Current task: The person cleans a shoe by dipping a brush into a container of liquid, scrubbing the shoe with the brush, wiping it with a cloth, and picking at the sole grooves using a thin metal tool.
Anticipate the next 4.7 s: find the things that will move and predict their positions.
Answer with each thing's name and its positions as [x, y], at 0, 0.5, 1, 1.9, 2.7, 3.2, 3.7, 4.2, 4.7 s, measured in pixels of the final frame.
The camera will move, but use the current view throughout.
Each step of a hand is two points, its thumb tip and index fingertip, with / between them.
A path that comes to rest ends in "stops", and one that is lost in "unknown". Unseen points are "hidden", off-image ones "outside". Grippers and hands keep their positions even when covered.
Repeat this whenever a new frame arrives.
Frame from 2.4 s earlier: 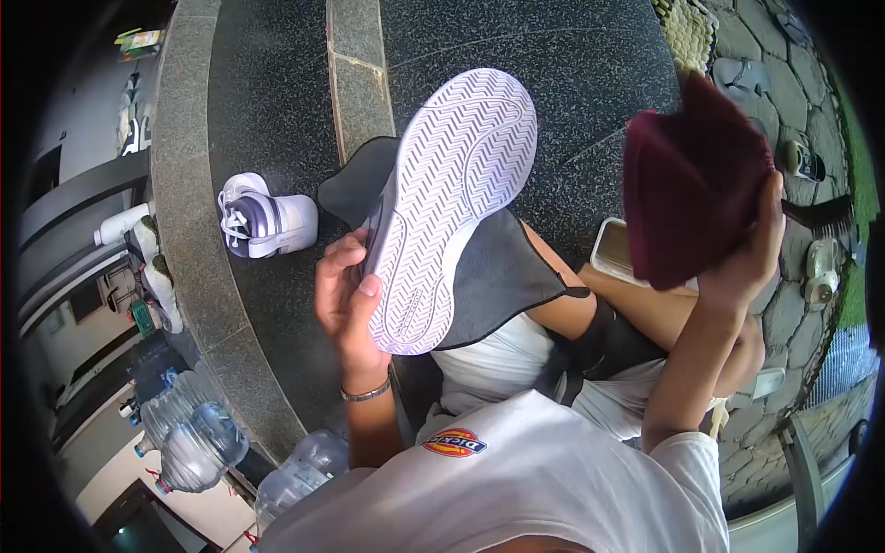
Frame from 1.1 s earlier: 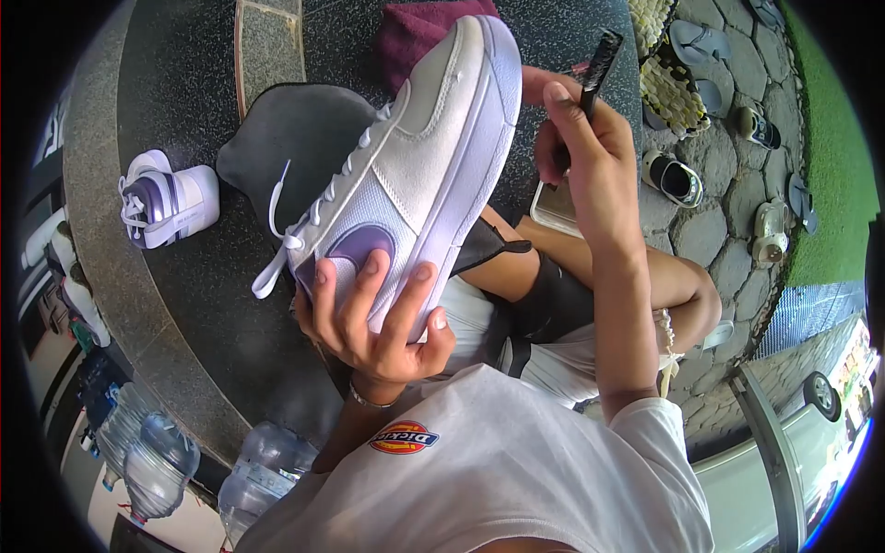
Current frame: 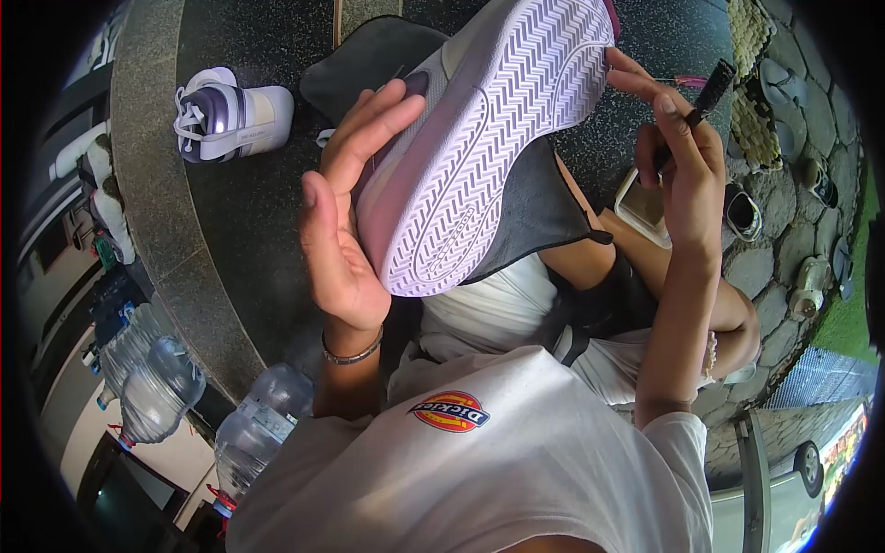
white and lavender sneaker: [477, 138] [514, 159] [528, 179] [513, 160] [499, 162] [495, 160] [532, 162] [554, 135] [577, 160]
black cleaning brush: [696, 111] [602, 92] [607, 94] [611, 96] [673, 217] [689, 239] [641, 249] [566, 259] [600, 228]
left hand: [297, 180]/[413, 105] [498, 201]/[516, 108] [526, 216]/[546, 115] [507, 192]/[507, 82] [433, 176]/[464, 83] [437, 174]/[471, 85] [498, 178]/[542, 123] [540, 178]/[564, 146] [547, 196]/[574, 169]
right hand: [668, 93]/[617, 83] [563, 145]/[580, 79] [568, 133]/[587, 85] [608, 126]/[606, 93] [685, 244]/[689, 226] [707, 269]/[706, 253] [658, 185]/[688, 230] [577, 176]/[625, 196] [607, 174]/[640, 192]

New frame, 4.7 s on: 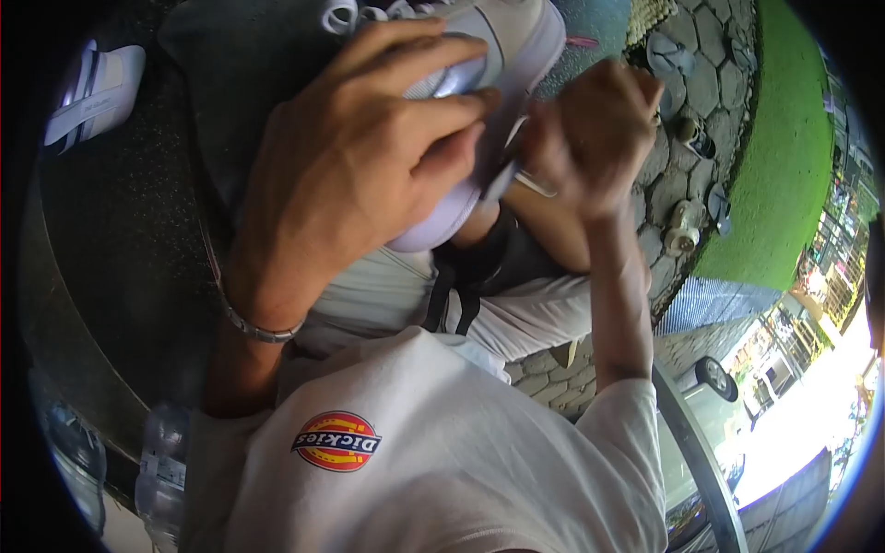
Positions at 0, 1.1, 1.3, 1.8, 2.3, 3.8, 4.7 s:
white and lavender sneaker: [491, 90] [490, 100] [493, 107] [453, 60] [395, 134] [131, 40] [127, 122]
maroon cloth: outside outside outside outside outside [306, 9] [227, 93]
black cleaning brush: [507, 169] [477, 240] [476, 251] [664, 42] hidden [204, 222] [423, 221]
left hand: [451, 132]/[485, 100] [478, 103]/[490, 65] [485, 97]/[498, 66] [423, 89]/[415, 1] [348, 218]/[230, 65] [120, 88]/[125, 61] [146, 195]/[92, 120]
right hand: [519, 109]/[551, 130] [540, 171]/[551, 199] [527, 180]/[538, 195] [675, 37]/[634, 50] outside [191, 173]/[238, 177] [397, 160]/[400, 105]

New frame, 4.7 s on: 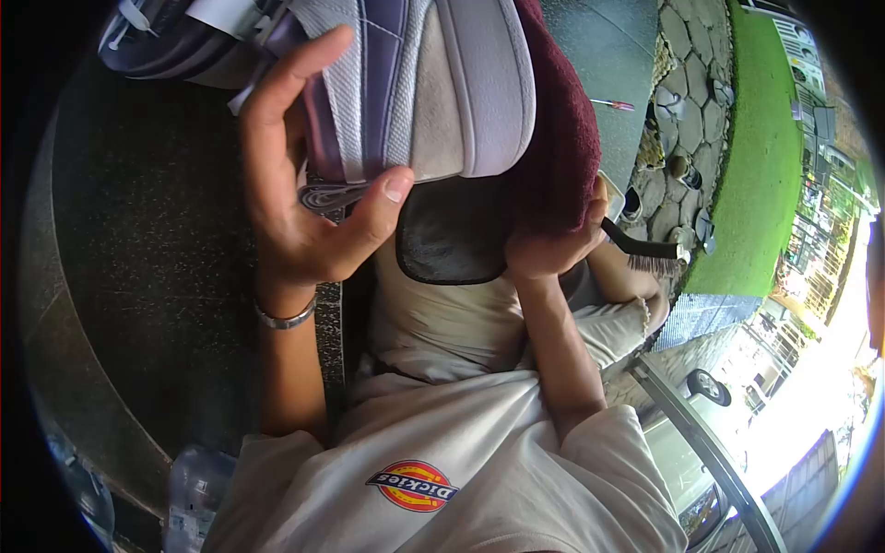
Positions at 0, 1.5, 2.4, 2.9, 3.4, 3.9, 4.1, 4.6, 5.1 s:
white and lavender sneaker: [408, 76] [416, 93] [375, 10] [367, 16] [383, 14] [382, 6] [374, 17] outside outside
maroon cloth: [560, 124] [624, 134] [550, 0] [531, 75] [618, 29] [556, 43] stops
black cleaning brush: [636, 246] [753, 150] [437, 221] [552, 245] [701, 6] [554, 24] [554, 24] hidden hidden
small plastic container of liquid: [610, 198] [610, 198] [610, 198] [610, 198] [610, 198] [610, 198] [610, 198] [606, 196] [649, 85]
left hand: [399, 175]/[304, 37] [381, 154]/[288, 38] [426, 194]/[345, 90] [412, 175]/[326, 67] [402, 167]/[316, 65] [350, 167]/[278, 75] [336, 157]/[261, 66] [370, 165]/[281, 75] [317, 160]/[297, 76]
right hand: [581, 204]/[565, 160] [691, 113]/[658, 87] [465, 199]/[486, 169] [507, 236]/[499, 237] outside [630, 119]/[642, 105] [645, 188]/[649, 184] [621, 205]/[613, 201] [676, 103]/[662, 92]

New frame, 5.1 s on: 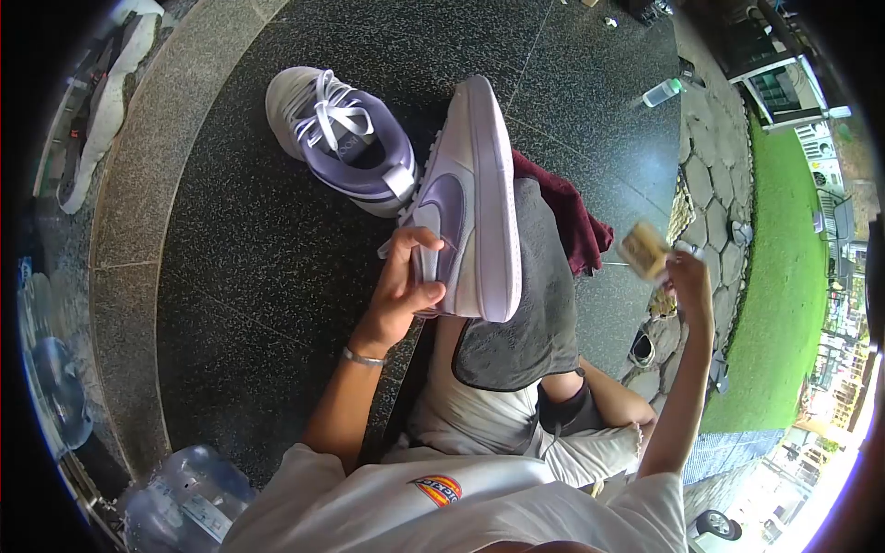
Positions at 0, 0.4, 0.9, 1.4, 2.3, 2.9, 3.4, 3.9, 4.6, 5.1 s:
white and lavender sneaker: [467, 200] [463, 217] [466, 234] [481, 241] [528, 291] [550, 290] [557, 292] stops
small plastic container of liquid: [646, 252] [566, 72] [454, 49] stops
left hand: [439, 289]/[432, 237] [352, 263]/[381, 215] [344, 266]/[350, 278] [355, 271]/[361, 279] [379, 275]/[385, 302] [379, 274]/[391, 305] [378, 274]/[395, 300] [375, 274]/[397, 293] [371, 278]/[402, 289] [375, 276]/[410, 282]
right hand: [670, 261]/[662, 253] [597, 82]/[589, 79] [512, 55]/[511, 55] [561, 189]/[566, 182] [649, 264]/[653, 213] [656, 274]/[663, 218] [661, 281]/[670, 224] [667, 294]/[681, 227] [674, 292]/[680, 229] [672, 307]/[676, 232]

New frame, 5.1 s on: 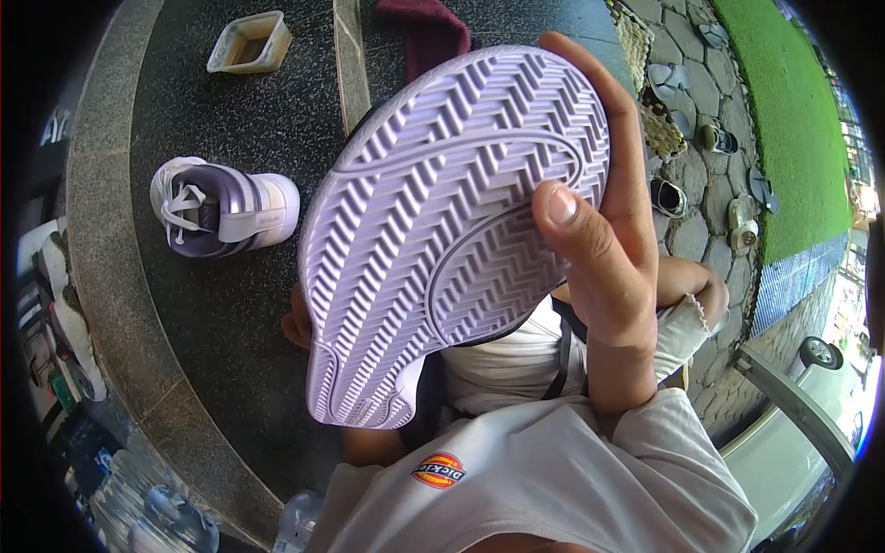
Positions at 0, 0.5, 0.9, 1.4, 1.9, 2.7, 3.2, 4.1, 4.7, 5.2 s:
white and lavender sneaker: [436, 235] [437, 234] [435, 238] [436, 237] [456, 261] [421, 193] [391, 209] [337, 165] stops
black cleaning brush: hidden [496, 43] [496, 43] [496, 43] [496, 43] [496, 43] [496, 43] outside [182, 76] [160, 63]
left hand: [283, 311]/[316, 296] [284, 315]/[318, 290] [286, 316]/[322, 286] [290, 315]/[330, 275] [285, 317]/[328, 267] [463, 289]/[369, 138] [457, 186]/[451, 163] [475, 169]/[457, 155] stops
right hand: [553, 204]/[549, 50] [565, 230]/[559, 47] [560, 266]/[566, 48] [569, 244]/[579, 51] [557, 266]/[558, 77] [524, 298]/[537, 247] [494, 65]/[501, 80] outside [261, 20]/[252, 18] [263, 11]/outside

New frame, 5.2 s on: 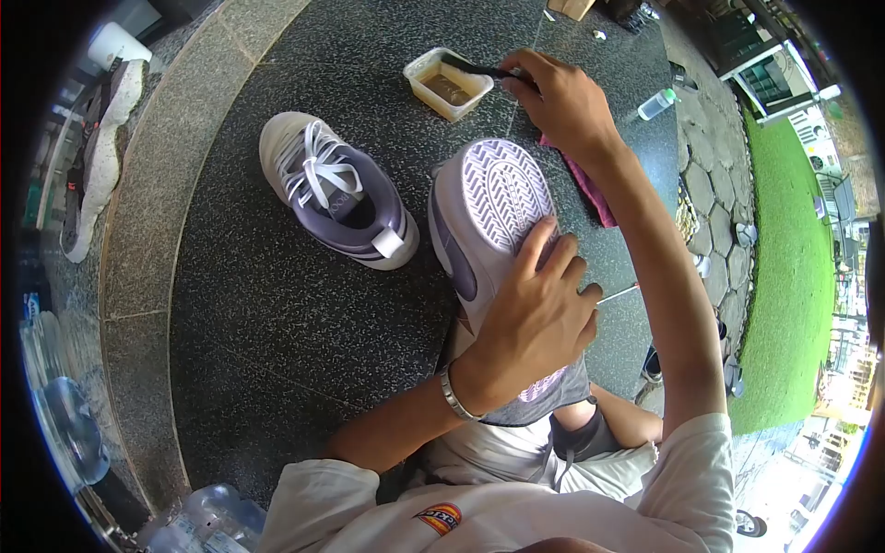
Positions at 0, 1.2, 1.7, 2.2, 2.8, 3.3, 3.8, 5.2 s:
white and lavender sneaker: [498, 252] [536, 290] [544, 324] [536, 329] [542, 335] stops
black cleaning brush: [484, 71] [520, 86] [641, 331] [619, 350] [557, 392] [571, 372] [539, 396] [583, 369]
left hand: [594, 313]/[588, 295] [587, 313]/[586, 293] [573, 310]/[569, 288] [560, 307]/[560, 285] [565, 318]/[566, 298] [564, 322]/[569, 304] [567, 323]/[574, 305] [561, 315]/[562, 296]
right hand: [510, 83]/[514, 73] [553, 108]/[553, 111] [633, 325]/[632, 316] [615, 349]/[606, 351] [553, 381]/[572, 377] [557, 378]/[579, 371] [539, 385]/[561, 378] [566, 374]/[592, 368]

